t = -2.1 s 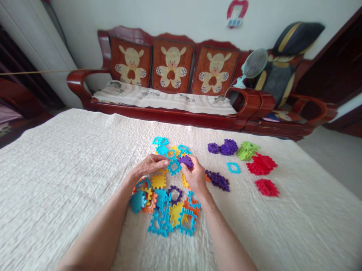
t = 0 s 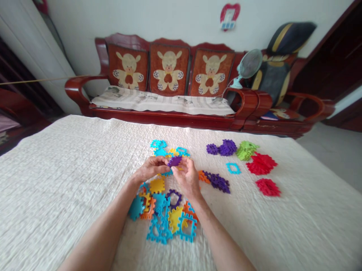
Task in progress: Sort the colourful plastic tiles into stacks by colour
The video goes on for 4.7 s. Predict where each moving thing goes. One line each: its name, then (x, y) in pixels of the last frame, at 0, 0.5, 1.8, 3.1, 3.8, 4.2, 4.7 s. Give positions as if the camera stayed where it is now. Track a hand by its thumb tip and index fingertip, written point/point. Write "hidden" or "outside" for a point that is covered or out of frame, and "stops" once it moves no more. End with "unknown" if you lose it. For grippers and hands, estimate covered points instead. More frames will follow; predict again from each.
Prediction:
solid purple square tile: (175, 161) (172, 159) (179, 154) (209, 147) stops
purple square frame tile: (174, 199) (174, 199) (174, 199) (174, 199) (172, 198) (173, 197) (188, 178)
left hand: (170, 170)/(167, 166) (167, 166)/(165, 166) (165, 159)/(164, 164) (148, 149)/(150, 150) (151, 152)/(152, 152) stops
right hand: (172, 167)/(179, 160) (176, 169)/(178, 155) (182, 159)/(177, 149) (210, 152)/(203, 140) (173, 202)/(171, 195) (174, 191)/(170, 190) (190, 173)/(185, 169)

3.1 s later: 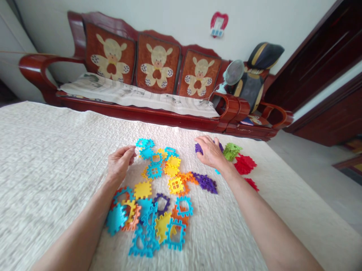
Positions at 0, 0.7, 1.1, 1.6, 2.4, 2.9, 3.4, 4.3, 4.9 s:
purple square frame tile: (161, 203) (160, 204) (161, 203) (177, 181) (178, 183) (199, 150) hidden hidden hidden
bunch of blue and yellow tiles: (154, 234) (154, 234) (154, 234) (154, 234) (154, 234) (154, 234) (154, 234) (154, 234) (145, 220)
right hand: (199, 153)/(193, 141) (161, 207)/(159, 200) (162, 196)/(158, 195) (180, 175)/(174, 171) (177, 188)/(177, 182) (196, 156)/(194, 144) (203, 150)/(198, 143) (180, 177)/(173, 170) (146, 225)/(134, 205)

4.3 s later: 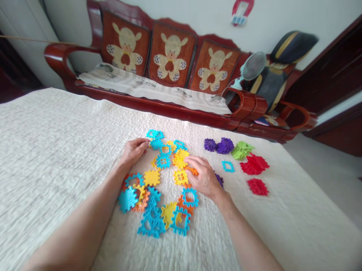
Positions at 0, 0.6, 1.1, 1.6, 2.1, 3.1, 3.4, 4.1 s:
solid purple square tile: hidden hidden hidden (149, 186) (150, 187) (183, 171) (182, 171) (210, 141)
bunch of blue and yellow tiles: (161, 220) (153, 204) (166, 200) hidden hidden (175, 206) stops
right hand: (189, 169)/(182, 161) (155, 208)/(144, 188) (161, 189)/(157, 187) (156, 191)/(152, 180) (153, 194)/(154, 177) (183, 177)/(181, 163) (183, 177)/(180, 165) (216, 145)/(210, 134)

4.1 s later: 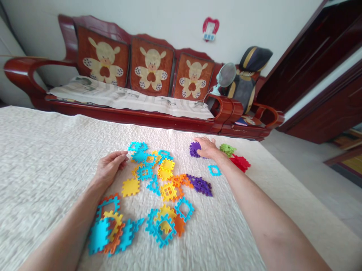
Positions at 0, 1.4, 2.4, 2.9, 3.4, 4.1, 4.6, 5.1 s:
right hand: (200, 150)/(194, 140) (198, 191)/(198, 179) (204, 189)/(200, 179) (212, 195)/(204, 184) (213, 191)/(205, 181) (203, 191)/(199, 181) (205, 192)/(202, 182) (204, 193)/(202, 180)

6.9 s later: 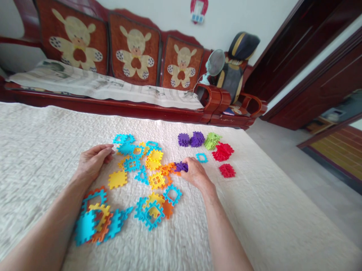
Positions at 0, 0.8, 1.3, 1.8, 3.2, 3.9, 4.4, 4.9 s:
bunch of purple cut-out tiles: (182, 166) (182, 163) (180, 164) (183, 164) (180, 166) (180, 168) (183, 166) (190, 174)
right hand: (183, 170)/(182, 164) (183, 167)/(181, 160) (183, 169)/(180, 162) (183, 169)/(182, 162) (179, 170)/(179, 164) (181, 173)/(180, 168) (183, 171)/(183, 166) (193, 178)/(190, 170)

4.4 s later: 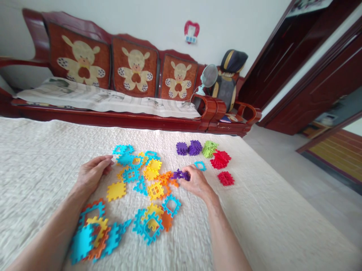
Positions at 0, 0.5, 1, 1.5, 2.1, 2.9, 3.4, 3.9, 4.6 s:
bunch of purple cut-out tiles: (182, 175) (190, 182) (190, 181) (191, 182) (191, 182) (190, 181) (192, 178) (193, 179) (193, 182)
right hand: (182, 179)/(182, 174) (193, 187)/(190, 179) (196, 178)/(196, 174) (202, 172)/(199, 175) (201, 176)/(197, 175) (192, 185)/(187, 176) (194, 177)/(192, 170) (195, 180)/(192, 173) (191, 180)/(192, 171)

